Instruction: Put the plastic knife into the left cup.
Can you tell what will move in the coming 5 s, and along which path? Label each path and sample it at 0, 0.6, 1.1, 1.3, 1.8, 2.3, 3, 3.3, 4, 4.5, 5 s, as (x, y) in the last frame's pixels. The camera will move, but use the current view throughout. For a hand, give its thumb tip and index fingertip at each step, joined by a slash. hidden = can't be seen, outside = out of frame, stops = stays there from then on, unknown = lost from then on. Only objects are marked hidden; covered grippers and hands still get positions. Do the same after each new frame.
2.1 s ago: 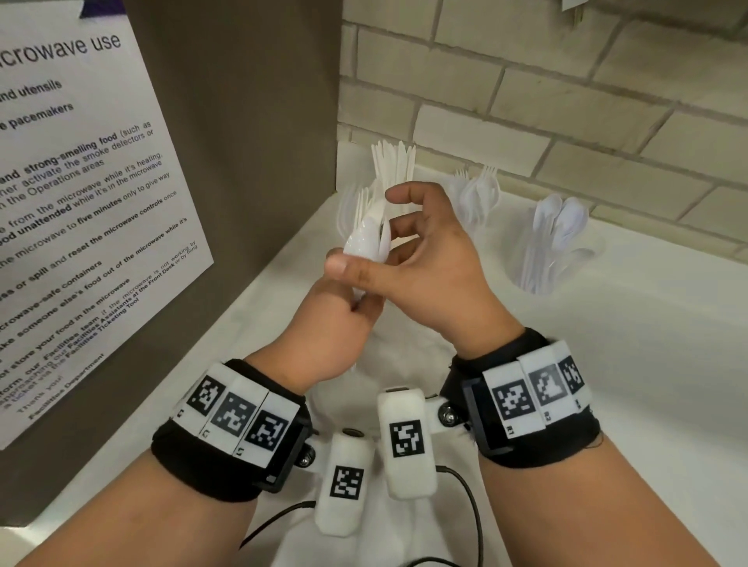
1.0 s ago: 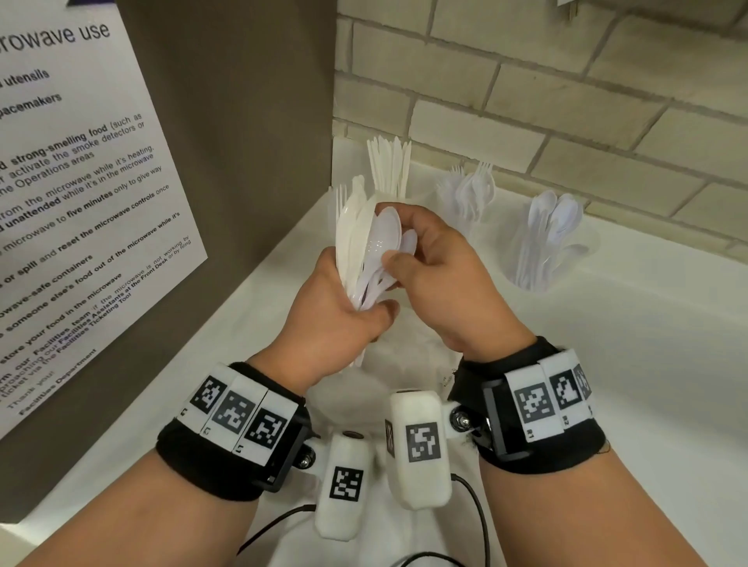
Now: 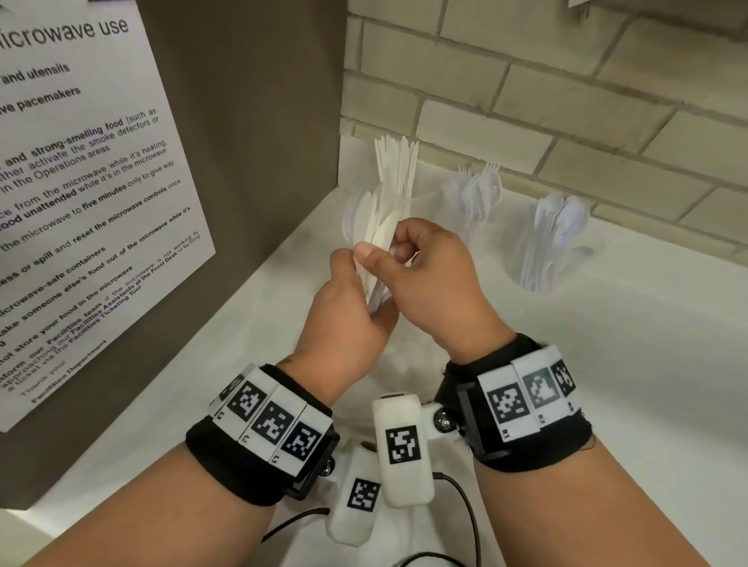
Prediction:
bunch of white plastic knives: (375, 243) (387, 245) (396, 247) (411, 239) (419, 227) (468, 193) (406, 249) (434, 226) (448, 206) (525, 151) (462, 77)
bunch of white plastic forks: (352, 222) (358, 230) (366, 236) (367, 242) (370, 237) (368, 244) (350, 239) (357, 243) (364, 240) (359, 235) (349, 222)
bunch of white plastic spoons: (379, 292) hidden hidden hidden hidden (388, 295) (371, 249) (376, 254) (387, 240) (376, 258) (352, 244)
left hand: (397, 289)/(367, 259) (390, 297)/(366, 271) (393, 296)/(365, 268) (391, 301)/(370, 277) (395, 298)/(377, 272) (399, 299)/(375, 289) (387, 274)/(366, 266) (386, 283)/(369, 271) (395, 287)/(374, 273) (390, 281)/(373, 270) (366, 244)/(370, 251)
right hand: (356, 241)/(389, 257) (372, 231)/(369, 236) (388, 222)/(384, 220) (413, 206)/(404, 216) (401, 206)/(395, 216) (463, 158)/(459, 169) (356, 265)/(383, 276) (398, 212)/(402, 222) (414, 189)/(416, 207) (504, 115)/(490, 134) (441, 59)/(444, 63)

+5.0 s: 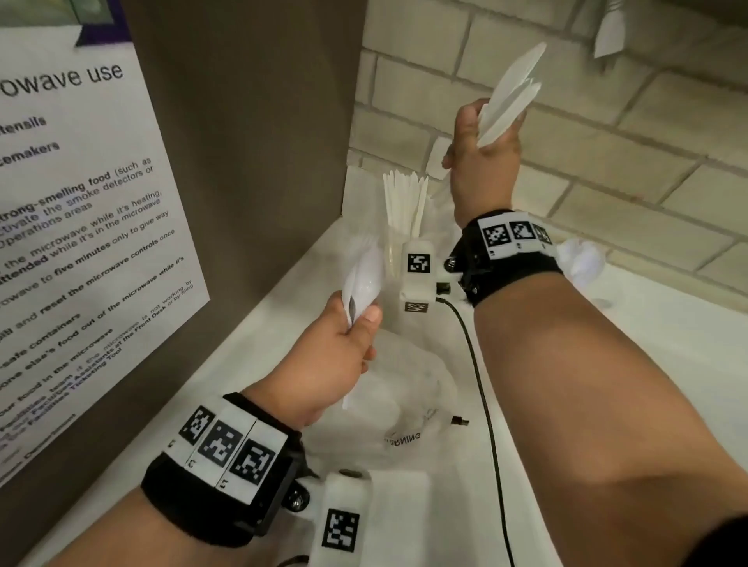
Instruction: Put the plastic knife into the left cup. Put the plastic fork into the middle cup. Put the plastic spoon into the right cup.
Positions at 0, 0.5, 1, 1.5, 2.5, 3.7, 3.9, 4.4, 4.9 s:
bunch of white plastic knives: (487, 129) (409, 199) (420, 232) stops
bunch of white plastic forks: (360, 278) (342, 266) (362, 273) (431, 294) (603, 201) (511, 276) stops
bunch of white plastic spoons: (361, 298) (347, 295) (359, 314) (394, 344) (371, 322) (408, 330) (429, 341) (590, 266) (565, 276)
left hand: (377, 300)/(380, 305) (360, 306)/(365, 316) (367, 313)/(379, 327) (429, 349)/(429, 347) (397, 307)/(388, 327) (425, 328)/(433, 331) (431, 344)/(435, 331) (443, 492)/(437, 395) (429, 420)/(416, 393)
right hand: (463, 105)/(466, 110) (401, 160)/(415, 172) (436, 166)/(431, 161) (423, 275)/(393, 267) (625, 168)/(615, 155) (484, 237)/(473, 238) (422, 289)/(432, 298) (635, 255)/(621, 218) (619, 284)/(598, 247)

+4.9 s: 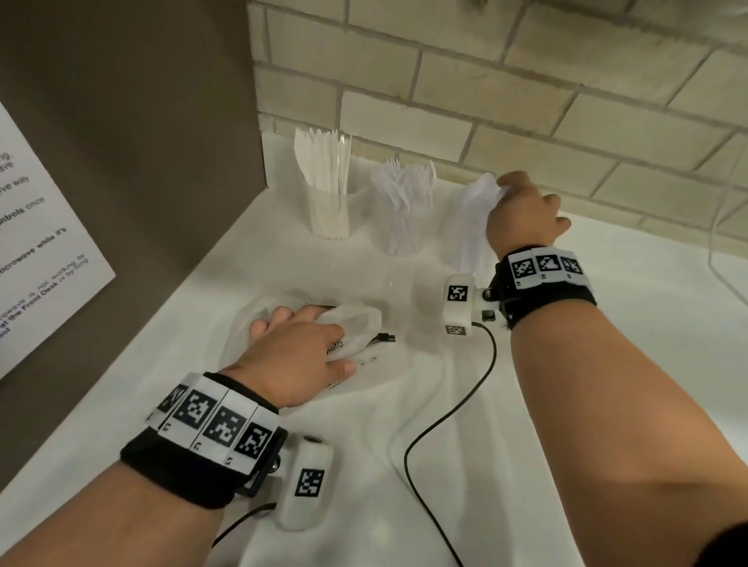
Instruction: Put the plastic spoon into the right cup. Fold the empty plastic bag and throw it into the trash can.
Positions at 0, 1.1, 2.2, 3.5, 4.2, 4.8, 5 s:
bunch of white plastic spoons: (477, 213) (479, 233) stops
translucent plastic bag: (313, 341) (357, 314) (323, 306) (331, 248) (315, 315) (334, 312) (326, 293)
left hand: (360, 359)/(349, 339) (295, 257)/(299, 296) (231, 257)/(249, 258) (224, 251)/(259, 271) (312, 345)/(319, 294) (294, 289)/(258, 244) (306, 290)/(233, 235)
right hand: (519, 212)/(501, 182) (425, 243)/(430, 237) (402, 297)/(396, 257) (402, 300)/(424, 253) (344, 348)/(359, 284) (364, 348)/(372, 277) (368, 312)/(380, 278)

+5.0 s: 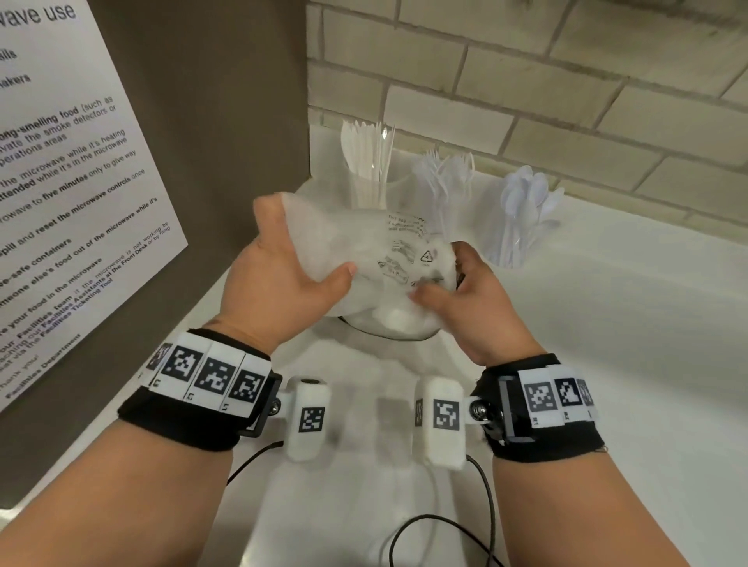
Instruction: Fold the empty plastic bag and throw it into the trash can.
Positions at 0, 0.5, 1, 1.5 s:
translucent plastic bag: (374, 264) (382, 292) (375, 253) (375, 267)
left hand: (356, 260)/(294, 209) (368, 282)/(385, 281) (361, 262)/(368, 244) (338, 237)/(329, 228)
right hand: (409, 286)/(421, 256) (408, 282)/(408, 256) (388, 249)/(410, 228) (387, 262)/(392, 275)

